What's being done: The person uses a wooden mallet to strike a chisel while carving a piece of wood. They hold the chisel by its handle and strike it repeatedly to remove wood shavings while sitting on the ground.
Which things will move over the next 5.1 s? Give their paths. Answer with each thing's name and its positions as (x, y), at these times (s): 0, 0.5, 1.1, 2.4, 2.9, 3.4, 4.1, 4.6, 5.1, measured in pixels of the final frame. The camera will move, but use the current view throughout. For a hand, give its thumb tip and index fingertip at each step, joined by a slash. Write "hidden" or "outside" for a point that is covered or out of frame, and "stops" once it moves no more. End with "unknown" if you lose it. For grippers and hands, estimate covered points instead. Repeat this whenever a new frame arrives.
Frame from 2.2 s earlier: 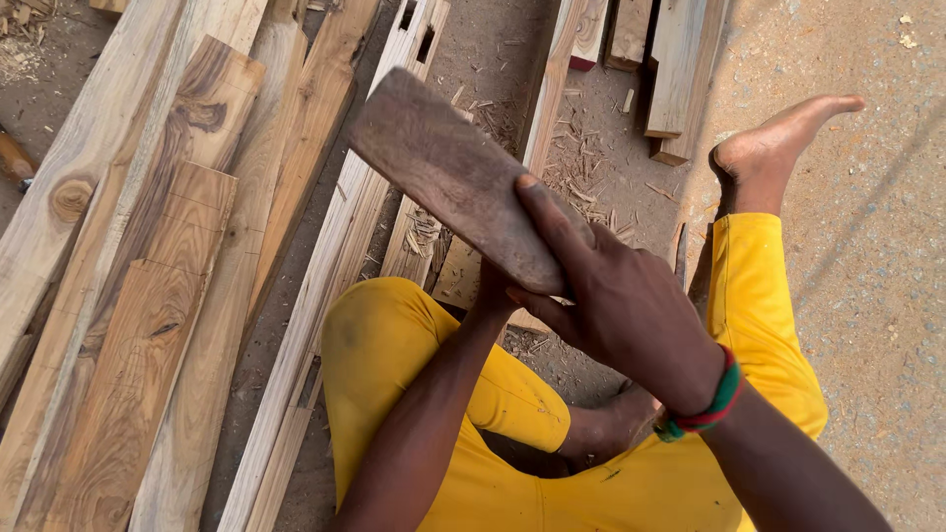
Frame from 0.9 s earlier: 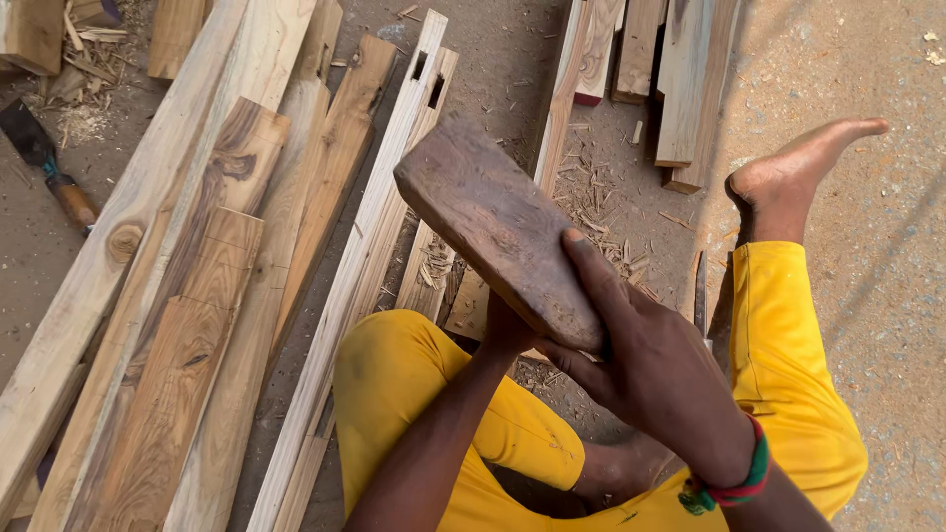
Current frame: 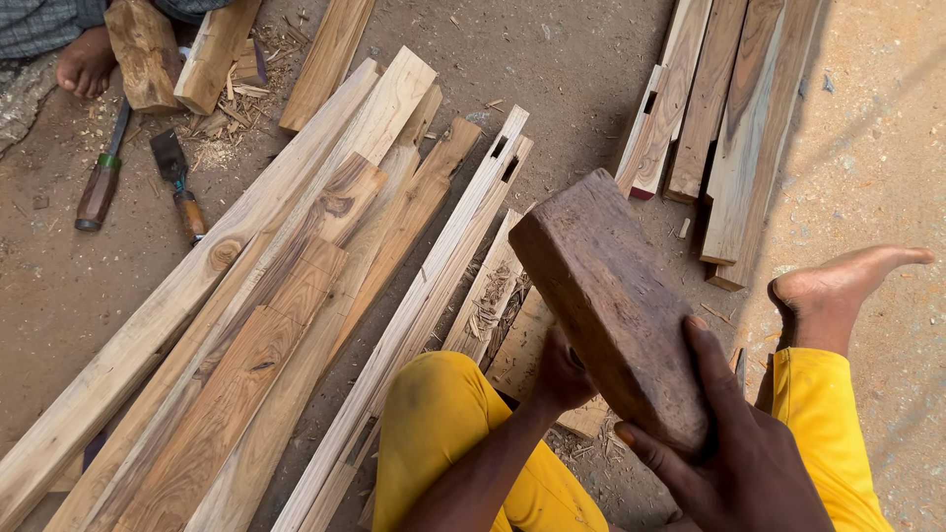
dark wooden mallet: (621, 325) (591, 317) (594, 302) (714, 356) (576, 260) (570, 253) (579, 261) (703, 304) (695, 342)
chisel with round pale wooden handle end: hidden hidden hidden (575, 308) hidden hidden hidden (559, 295) (581, 298)
left hand: (620, 357)/(603, 347) (616, 358)/(600, 318) (616, 358)/(601, 352) (611, 309)/(586, 329) (581, 360)/(564, 362) (594, 356)/(581, 323) (600, 366)/(584, 352) (592, 291)/(577, 309) (615, 289)/(595, 312)
right hand: (626, 428)/(694, 312) (596, 403)/(643, 295) (598, 389)/(645, 293) (690, 419)/(762, 364) (608, 385)/(669, 273) (592, 343)/(626, 248) (605, 357)/(635, 262) (678, 393)/(766, 316) (682, 419)/(718, 373)

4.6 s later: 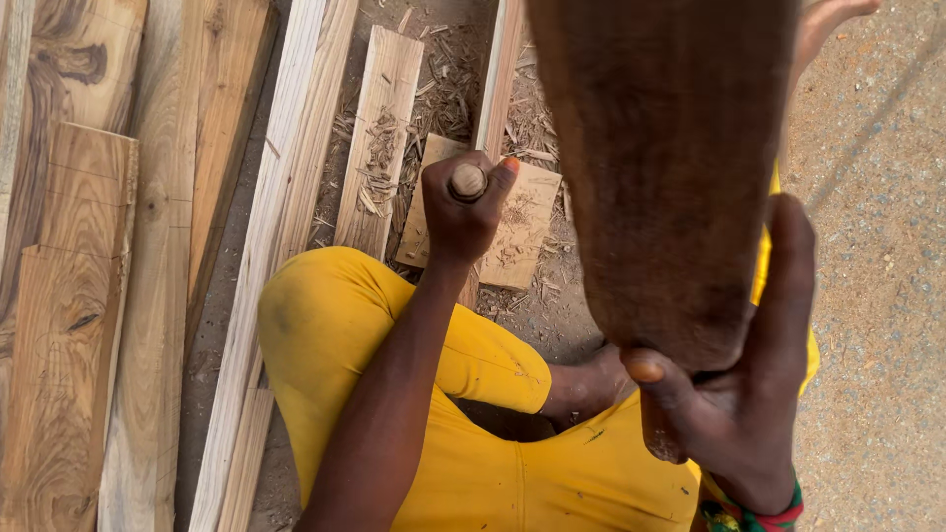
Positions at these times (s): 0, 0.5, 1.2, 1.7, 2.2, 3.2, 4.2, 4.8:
dark wooden mallet: (665, 199) (648, 242) (660, 284) (696, 187) (476, 124) (427, 147) (512, 141) (469, 143)
chisel with round pale wooden handle end: (467, 180) (496, 183) (472, 168) (472, 168) hidden hidden (501, 207) (497, 200)
left hand: (510, 167)/(495, 196) (539, 165)/(517, 198) (518, 146)/(495, 186) (516, 151)/(498, 183) (533, 161)/(512, 179) (524, 190)/(507, 204) (546, 208)/(533, 194) (539, 205)/(513, 163)
right hand: (629, 352)/(758, 203) (634, 368)/(677, 271) (629, 366)/(650, 327) (626, 337)/(757, 202) (500, 236)/(535, 88) (473, 256)/(488, 120) (523, 268)/(572, 120) (507, 258)/(545, 127)

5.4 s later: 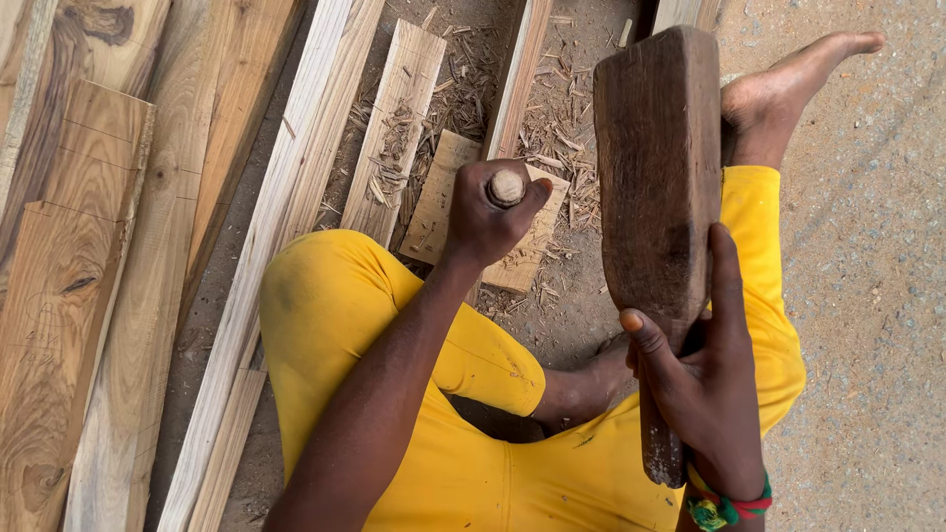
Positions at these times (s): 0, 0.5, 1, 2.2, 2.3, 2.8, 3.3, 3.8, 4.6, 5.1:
dark wooden mallet: (659, 214) (492, 147) (512, 164) (545, 279) stops
chisel with round pale wooden handle end: (506, 188) hidden hidden (472, 114) (468, 115) (498, 130) (503, 153) hidden hidden hidden
left hand: (551, 184)/(524, 209) (555, 215)/(533, 194) (548, 218)/(511, 171) (508, 89)/(497, 133) (510, 90)/(500, 135) (546, 117)/(526, 148) (539, 132)/(523, 165) (492, 156)/(515, 156) (524, 176)/(513, 152) (552, 199)/(546, 164)
right hand: (629, 315)/(718, 226) (527, 273)/(583, 143) (530, 273)/(592, 159) (490, 312)/(476, 279) (496, 314)/(480, 282) (523, 335)/(519, 314) (612, 213)/(608, 204) (406, 126)/(424, 130) (447, 115)/(487, 164) (449, 164)/(451, 167)

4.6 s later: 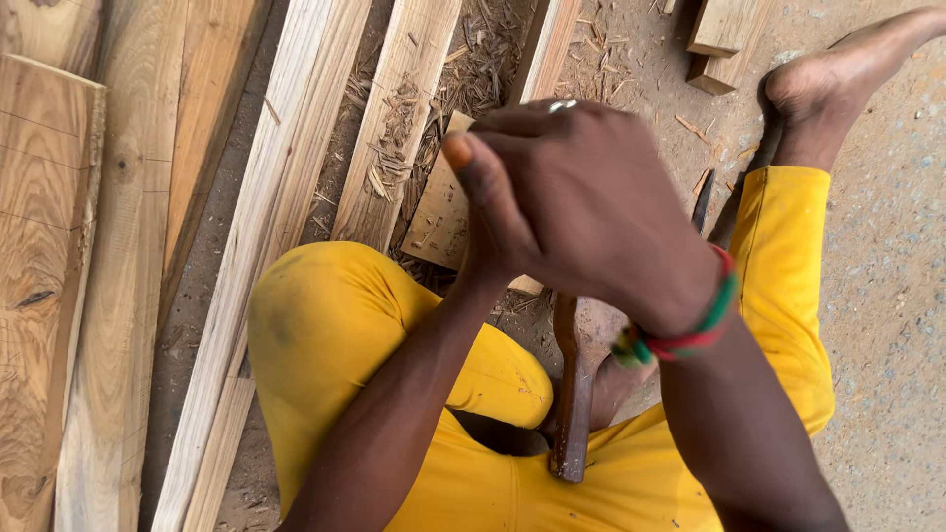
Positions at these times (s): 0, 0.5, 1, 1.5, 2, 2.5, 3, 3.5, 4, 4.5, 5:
dark wooden mallet: (585, 332) (585, 332) (585, 332) (587, 324) (586, 330) (581, 328) hidden (316, 274) (413, 258) (463, 175) (427, 223)
chisel with round pale wooden handle end: hidden hidden (542, 149) (455, 126) (481, 167) (513, 174) (523, 182) (510, 191) (499, 198) (496, 181) (500, 158)
left hand: (552, 182)/(539, 147) (581, 210)/(578, 167) (614, 138)/(582, 170) (517, 67)/(498, 129) (534, 120)/(522, 166) (551, 136)/(542, 180) (562, 157)/(539, 189) (565, 171)/(539, 192) (564, 181)/(525, 197) (556, 178)/(517, 191) (561, 176)/(531, 192)
right hand: (485, 153)/(524, 199) (474, 187)/(472, 179) (612, 330)/(666, 297) (579, 331)/(641, 302) (574, 324)/(632, 304) (574, 324)/(639, 301) (594, 308)/(817, 157) (506, 289)/(605, 107) (539, 301)/(693, 111) (539, 270)/(662, 85) (502, 267)/(591, 107)

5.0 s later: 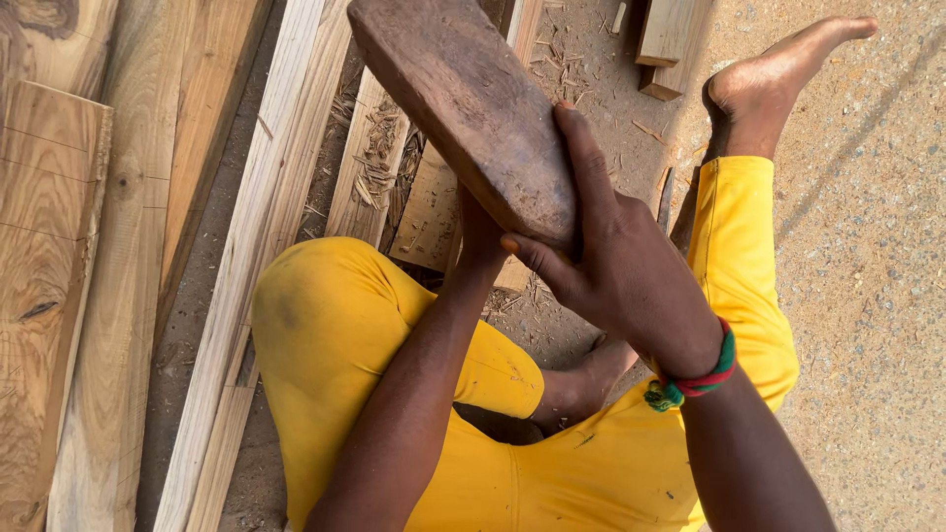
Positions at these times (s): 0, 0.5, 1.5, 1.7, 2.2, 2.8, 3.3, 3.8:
dark wooden mallet: (480, 130) (584, 182) (587, 142) (605, 145) (605, 153) (593, 150) (511, 138) (651, 171)
chisel with round pale wooden handle end: (493, 169) (495, 150) (474, 169) (479, 163) (470, 159) (483, 170) (478, 159) (473, 148)
left hand: (547, 186)/(520, 202) (531, 133)/(515, 167) (531, 152)/(509, 169) (524, 149)/(509, 169) (512, 146)/(497, 175) (538, 159)/(518, 177) (531, 165)/(510, 187) (515, 128)/(493, 175)
right hand: (508, 246)/(574, 99) (565, 277)/(673, 169) (575, 307)/(729, 89) (584, 302)/(745, 94) (599, 315)/(765, 130) (578, 293)/(725, 89) (513, 240)/(573, 43) (615, 287)/(706, 140)

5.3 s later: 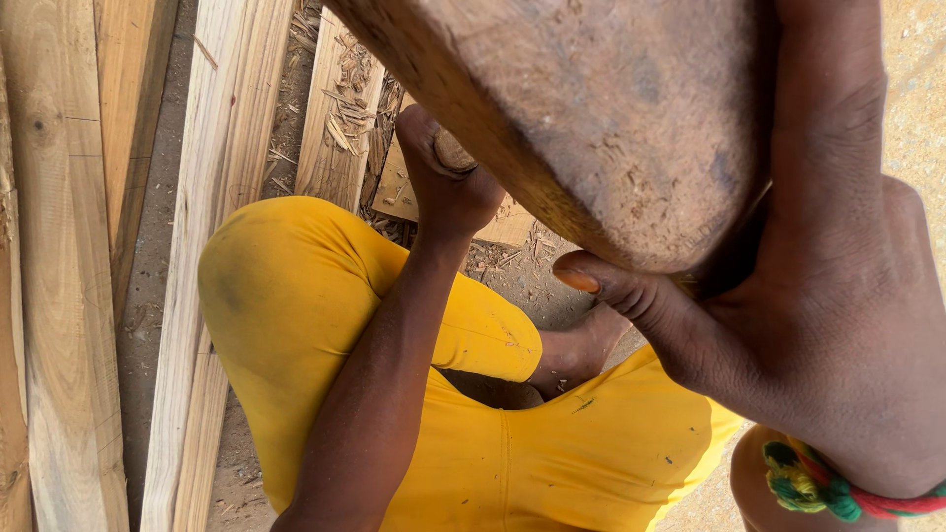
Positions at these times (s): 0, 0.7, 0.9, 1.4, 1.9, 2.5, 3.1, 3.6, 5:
dark wooden mallet: (591, 111) (562, 121) (555, 119) (545, 122) (480, 87) (517, 92) (519, 70) (737, 158) (664, 143)
chisel with round pale wooden handle end: (452, 152) hidden hidden hidden hidden hidden hidden (489, 88) (515, 126)
left hand: (511, 128)/(486, 133) (531, 132)/(466, 81) (533, 135)/(468, 80) (540, 149)/(472, 89) (547, 129)/(485, 84) (563, 102)/(518, 83) (547, 100)/(519, 105) (544, 59)/(521, 117) (564, 138)/(536, 97)
right hand: (577, 283)/outside (570, 282)/outside (573, 279)/outside (567, 288)/outside (536, 240)/outside (536, 220)/outside (540, 200)/outside (684, 260)/(807, 159) (598, 245)/(770, 28)

